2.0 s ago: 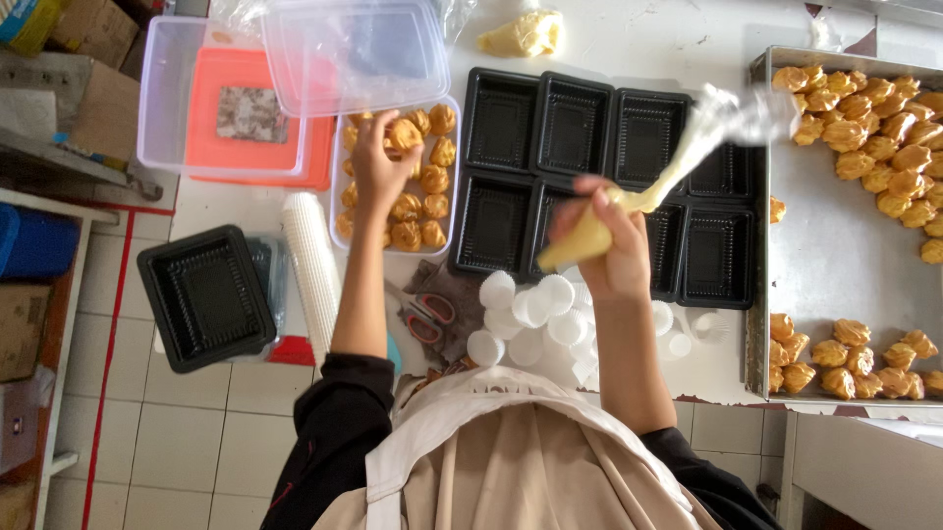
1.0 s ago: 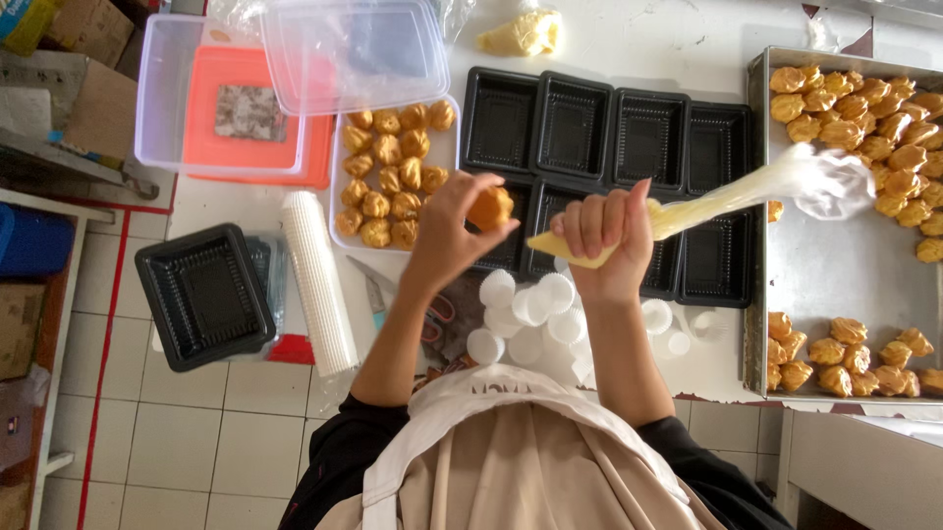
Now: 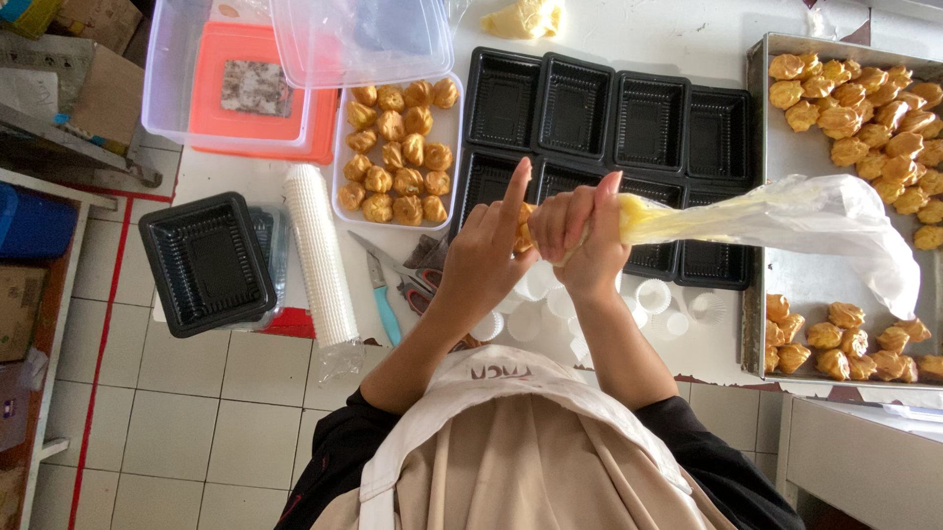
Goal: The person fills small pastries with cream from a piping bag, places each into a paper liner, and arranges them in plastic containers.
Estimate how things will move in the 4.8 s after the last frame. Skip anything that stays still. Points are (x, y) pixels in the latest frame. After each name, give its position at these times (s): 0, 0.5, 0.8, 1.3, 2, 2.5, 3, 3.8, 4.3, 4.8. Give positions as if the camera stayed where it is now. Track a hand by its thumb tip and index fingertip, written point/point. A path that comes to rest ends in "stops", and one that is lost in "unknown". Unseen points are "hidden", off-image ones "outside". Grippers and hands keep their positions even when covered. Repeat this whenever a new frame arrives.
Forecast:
piping bag of yellow cream: (631, 219) (631, 209) (647, 209) (652, 200) (678, 240) (675, 246) (687, 247) (659, 216) (654, 221) (641, 248)
golden cream puff: (525, 227) (504, 192) (446, 128) (445, 131) stops
golden cream puff: (445, 93) (445, 93) (445, 93) (447, 100) (519, 201) (535, 247) (539, 250) (525, 211) (448, 97) (445, 113)
left hand: (542, 241)/(521, 163) (513, 204)/(495, 138) (457, 131)/(436, 81) (455, 115)/(459, 69) (489, 195)/(509, 176) (507, 238)/(537, 210) (510, 241)/(542, 201) (503, 202)/(522, 183) (438, 69)/(447, 47) outside/(631, 442)
right hand: (623, 178)/(580, 238) (627, 172)/(586, 235) (646, 171)/(605, 231) (645, 167)/(608, 222) (700, 203)/(629, 253) (674, 203)/(620, 272) (688, 205)/(633, 275) (658, 179)/(609, 244) (650, 185)/(615, 247) (630, 213)/(600, 274)

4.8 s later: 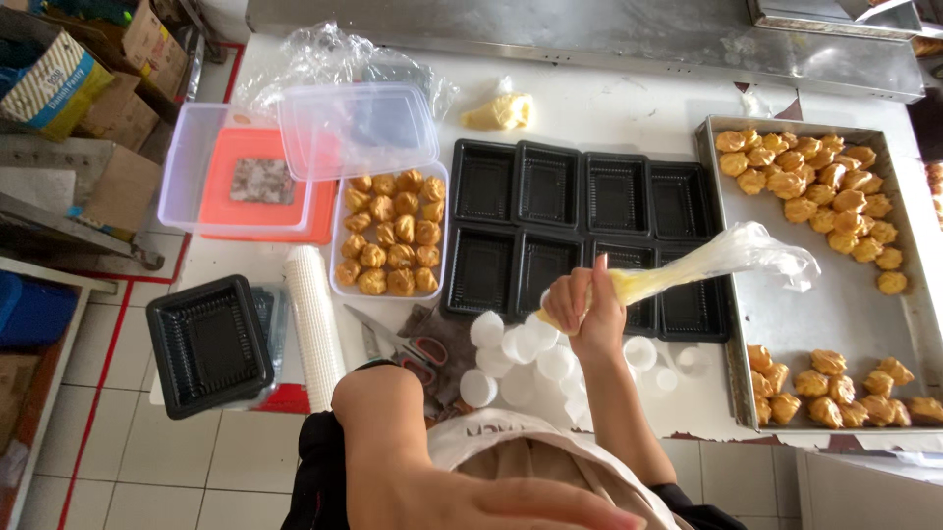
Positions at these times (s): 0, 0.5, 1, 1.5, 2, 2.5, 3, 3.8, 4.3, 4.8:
piping bag of yellow cream: (620, 286) (602, 293) (540, 323) (520, 313) (498, 315) (615, 272) (641, 277) (653, 296) (658, 313) (655, 308)
golden cream puff: (410, 181) (410, 181) (410, 181) (410, 181) (410, 181) (411, 172) (412, 165) (523, 308) (531, 320) (533, 318)
left hand: outside/(605, 433) outside/(604, 514) (568, 333)/(605, 311) (537, 257)/(558, 298) (493, 243)/(506, 290) (431, 167)/(441, 155) (423, 175)/(415, 164) (516, 334)/(518, 275) (526, 348)/(531, 289) (527, 343)/(533, 287)
right hand: (607, 255)/(586, 311) (563, 279)/(570, 330) (519, 360)/(507, 318) (536, 315)/(525, 328) (516, 346)/(493, 349) (601, 244)/(590, 288) (648, 244)/(624, 290) (671, 259)/(608, 322) (676, 278)/(613, 337) (672, 270)/(613, 331)

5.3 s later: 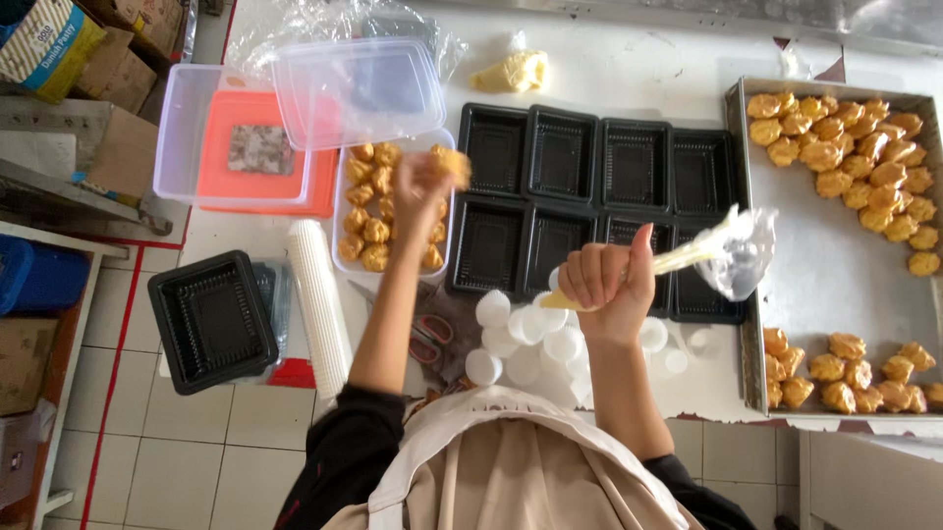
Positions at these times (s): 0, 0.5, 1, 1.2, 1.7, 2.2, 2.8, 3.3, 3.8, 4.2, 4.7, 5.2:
piping bag of yellow cream: (645, 268) (638, 245) (646, 253) (647, 258) (643, 271) (691, 295) (677, 345) (669, 306) (667, 305) (537, 279) (544, 309) (539, 329)
golden cream puff: (448, 168) (412, 148) stops
golden cream puff: (386, 153) (386, 153) (386, 153) (381, 142) (374, 183) (510, 306) (534, 338) (528, 321) (404, 143) (387, 154) stops
left hand: (456, 176)/(441, 160) (393, 154)/(381, 140) (395, 158)/(371, 142) (396, 157)/(376, 141) (392, 190)/(370, 167) (544, 297)/(511, 251) (572, 331)/(547, 284) (572, 319)/(541, 276) (439, 134)/(379, 109) (563, 307)/(570, 303) (562, 284)/(590, 283) (529, 274)/(525, 313)
right hand: (657, 228)/(617, 296) (643, 213)/(608, 275) (653, 217)/(617, 280) (653, 222)/(616, 287) (658, 233)/(611, 287) (738, 267)/(642, 326) (700, 307)/(617, 358) (690, 269)/(617, 335) (666, 281)/(621, 339) (519, 309)/(501, 326) (569, 278)/(520, 280) (531, 305)/(513, 312)

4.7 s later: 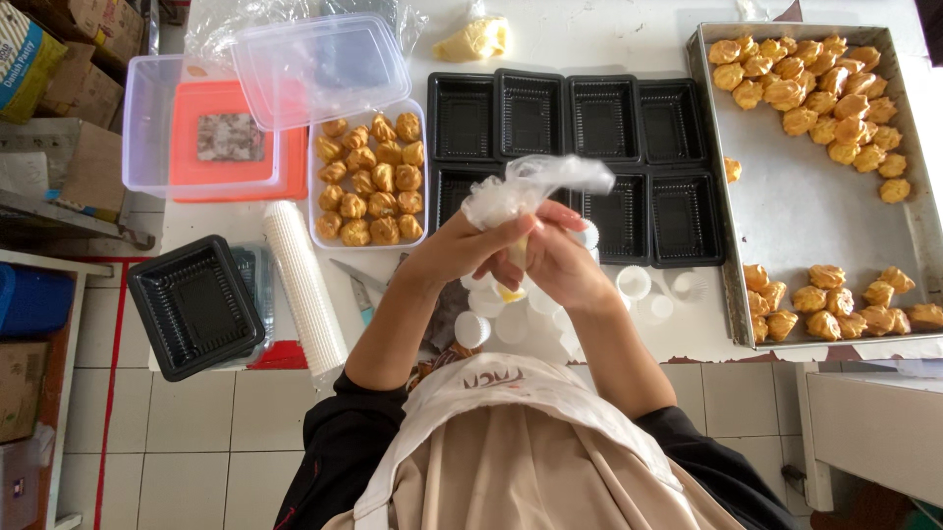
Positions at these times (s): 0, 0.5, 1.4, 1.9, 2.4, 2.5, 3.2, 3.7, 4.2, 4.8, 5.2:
piping bag of yellow cream: (516, 250) (514, 272) (483, 260) (489, 251) (590, 216) (592, 213) (598, 216) (599, 213) (603, 179) (614, 213) (629, 229)
golden cream puff: (333, 127) (333, 127) (333, 127) (333, 127) (333, 127) (333, 127) (341, 125) (332, 133) (494, 239) (519, 262) (529, 266)
left hand: (527, 219)/(558, 221) (498, 217)/(499, 257) (417, 169)/(411, 193) (489, 206)/(507, 175) (342, 129)/(334, 131) (347, 129)/(336, 131) (354, 124)/(335, 142) (360, 127)/(328, 134) (522, 261)/(507, 211) (544, 284)/(532, 229) (552, 289)/(537, 232)
right hand: (538, 219)/(491, 227) (505, 251)/(488, 259) (500, 271)/(504, 303) (470, 282)/(477, 298) (586, 200)/(582, 252) (587, 200)/(583, 251) (593, 202)/(586, 253) (610, 191)/(589, 249) (618, 146)/(588, 228) (612, 183)/(585, 261) (632, 196)/(595, 264)

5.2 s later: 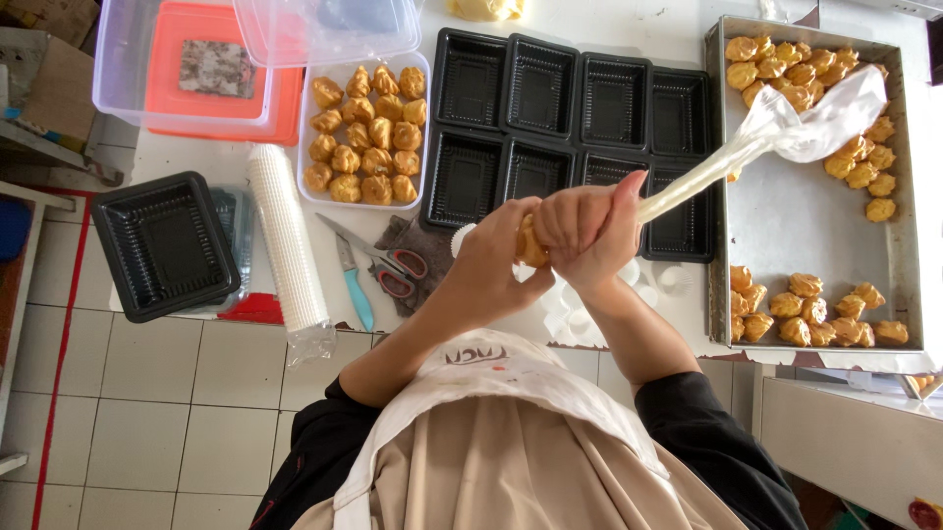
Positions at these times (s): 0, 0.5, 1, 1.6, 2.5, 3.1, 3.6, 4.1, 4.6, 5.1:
piping bag of yellow cream: (642, 211) (631, 188) (722, 255) (683, 273) (674, 232) stops
golden cream puff: (532, 240) (474, 176) (389, 104) (389, 104) (389, 104) (432, 109) (408, 122) stops
golden cream puff: (326, 93) (326, 93) (326, 93) (326, 93) (326, 93) (326, 93) (343, 102) (348, 158) (355, 182) (346, 101)
white paper liner: hidden hidden hidden (642, 307) (666, 282) (387, 210) (337, 196) (359, 183) (361, 194) (350, 109)
left hand: (551, 266)/(543, 206) (488, 196)/(474, 150) (338, 73)/(316, 63) (479, 205)/(476, 186) (477, 230)/(470, 208) (367, 203)/(387, 190) (302, 193)/(321, 174) (333, 177)/(345, 161) (355, 187)/(367, 173) (307, 175)/(321, 157)
right hand: (648, 177)/(598, 245) (666, 164)/(620, 225) (691, 268)/(691, 280) (676, 293)/(692, 289) (663, 286)/(684, 284) (422, 129)/(430, 100) (357, 125)/(356, 94) (353, 179)/(343, 135) (366, 202)/(357, 172) (345, 127)/(344, 97)

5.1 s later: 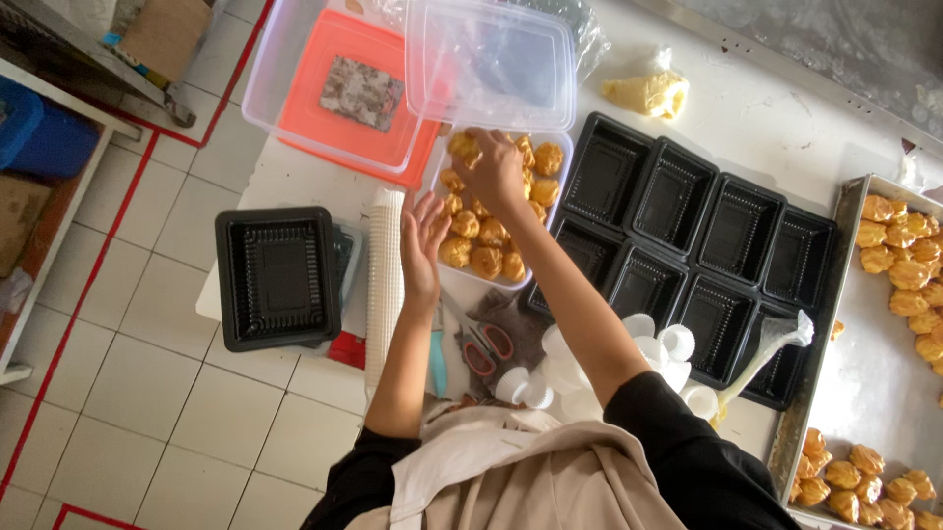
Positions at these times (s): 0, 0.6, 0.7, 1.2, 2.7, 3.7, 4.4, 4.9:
golden cream puff: (509, 140) (509, 140) (509, 140) (500, 143) (602, 322) (584, 336) (571, 336) (566, 330)
golden cream puff: (466, 147) (464, 141) (471, 128) stops
white paper liner: (464, 152) (462, 144) (470, 131) stops
white paper liner: hidden hidden hidden hidden (541, 323) (503, 312) (533, 319) (533, 308)
left hand: (407, 219)/(419, 192) (423, 219)/(420, 195) (426, 219)/(420, 196) (445, 232)/(441, 212) (526, 315)/(544, 289) (513, 308)/(523, 302) (510, 300)/(532, 289) (520, 301)/(532, 284)
right hand: (453, 168)/(462, 138) (445, 164)/(455, 155) (443, 166)/(452, 154) (477, 154)/(507, 146) (598, 305)/(592, 293) (579, 315)/(570, 302) (554, 331)/(565, 308) (535, 337)/(543, 318)

